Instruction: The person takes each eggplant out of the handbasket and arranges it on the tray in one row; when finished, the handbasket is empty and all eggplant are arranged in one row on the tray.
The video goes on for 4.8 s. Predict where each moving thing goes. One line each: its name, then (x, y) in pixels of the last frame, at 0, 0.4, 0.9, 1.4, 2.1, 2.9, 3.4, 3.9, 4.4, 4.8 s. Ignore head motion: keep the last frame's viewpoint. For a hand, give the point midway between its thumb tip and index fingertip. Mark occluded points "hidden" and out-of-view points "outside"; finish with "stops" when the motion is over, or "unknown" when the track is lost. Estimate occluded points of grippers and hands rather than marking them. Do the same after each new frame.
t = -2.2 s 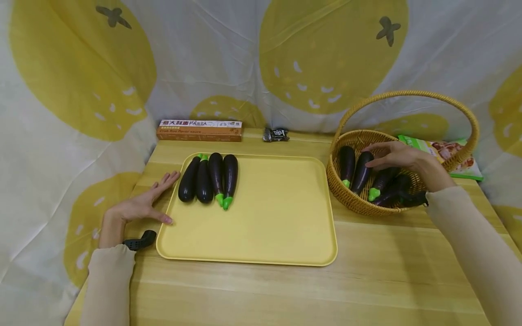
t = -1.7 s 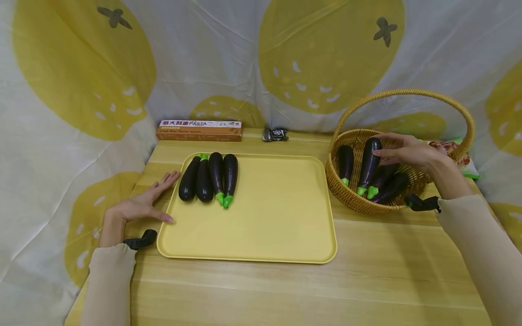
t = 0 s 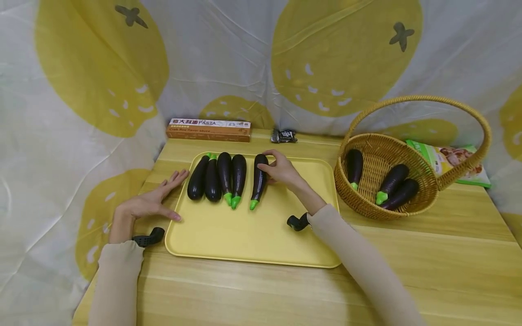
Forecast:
purple eggplant with green stem: (355, 168) (355, 168) (355, 168) (355, 168) (355, 168) (355, 169) (356, 169) (364, 167) (370, 182) (324, 186)
right hand: (255, 159) (249, 160) (248, 164) (271, 158) (359, 151) (348, 156) (351, 156) (360, 151) (366, 161) (319, 166)

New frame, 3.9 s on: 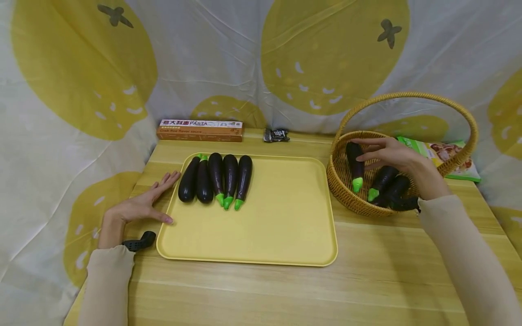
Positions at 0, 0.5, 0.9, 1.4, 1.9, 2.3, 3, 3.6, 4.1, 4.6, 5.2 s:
purple eggplant with green stem: (356, 165) (361, 179) (315, 185) (264, 181) (258, 182) stops
purple eggplant with green stem: (383, 180) (383, 180) (383, 180) (383, 180) (383, 180) (383, 180) (383, 180) (385, 178) (370, 174) (361, 173) (358, 168)
right hand: (352, 149) (357, 159) (311, 165) (260, 165) (253, 165) (254, 166) (340, 155) (392, 155) (373, 159) (355, 158) (351, 152)

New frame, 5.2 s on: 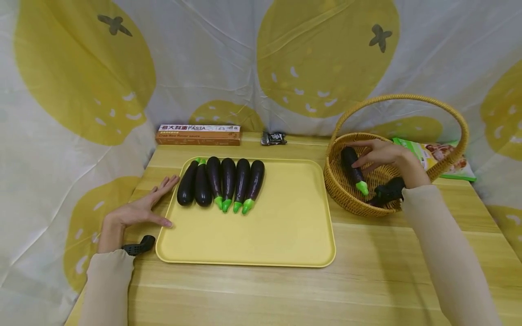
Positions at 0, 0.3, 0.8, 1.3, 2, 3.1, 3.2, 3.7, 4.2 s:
purple eggplant with green stem: (353, 168) (371, 165) (306, 188) (274, 189) stops
right hand: (346, 154) (363, 148) (302, 171) (270, 174) (266, 173) (275, 180) (278, 182) (353, 176) (379, 181)

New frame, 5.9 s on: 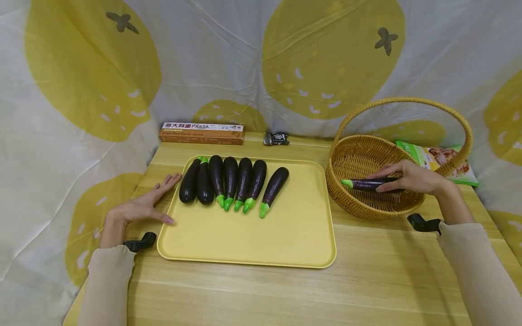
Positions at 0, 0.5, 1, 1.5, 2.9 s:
purple eggplant with green stem: (373, 185) (362, 178) (306, 191) (296, 195) (281, 199)
right hand: (369, 185) (355, 175) (297, 183) (284, 184) (275, 190)

